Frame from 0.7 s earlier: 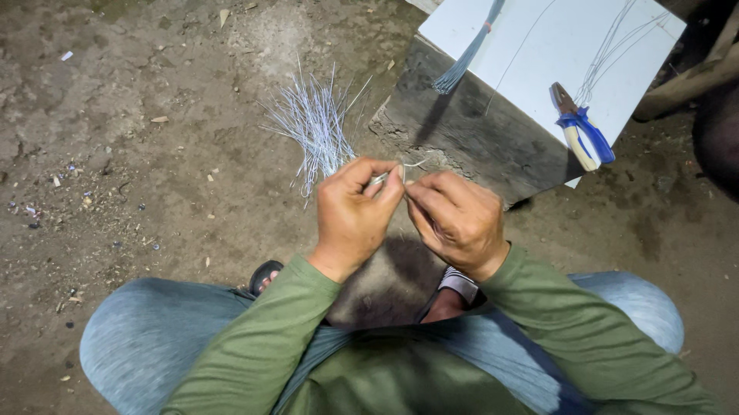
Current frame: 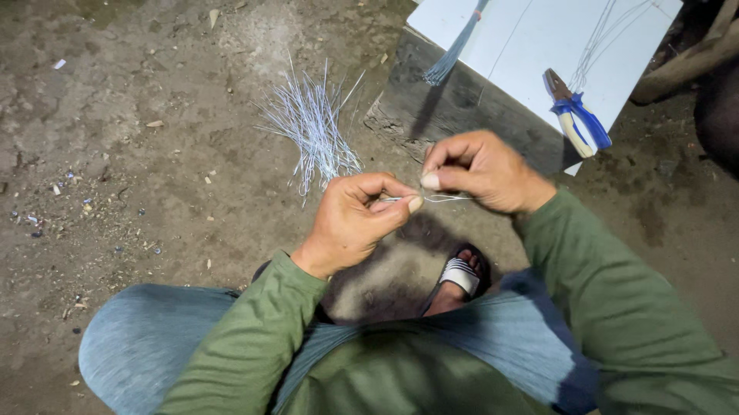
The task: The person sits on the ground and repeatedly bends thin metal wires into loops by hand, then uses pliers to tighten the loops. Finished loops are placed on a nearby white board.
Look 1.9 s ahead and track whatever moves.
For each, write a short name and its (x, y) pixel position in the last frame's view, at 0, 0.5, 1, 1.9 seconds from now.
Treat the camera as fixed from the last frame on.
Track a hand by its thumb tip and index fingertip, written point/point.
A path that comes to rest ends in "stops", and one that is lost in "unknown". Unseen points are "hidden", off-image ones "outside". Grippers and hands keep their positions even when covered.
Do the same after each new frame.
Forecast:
thin metal wire: (421, 197) (408, 169) (428, 204) (413, 175)
left hand: (412, 204)/(414, 203) (401, 175)/(397, 168) (417, 211)/(419, 208) (403, 185)/(404, 173)
right hand: (430, 180)/(430, 182) (422, 188)/(416, 189) (438, 190)/(439, 193) (423, 190)/(420, 187)

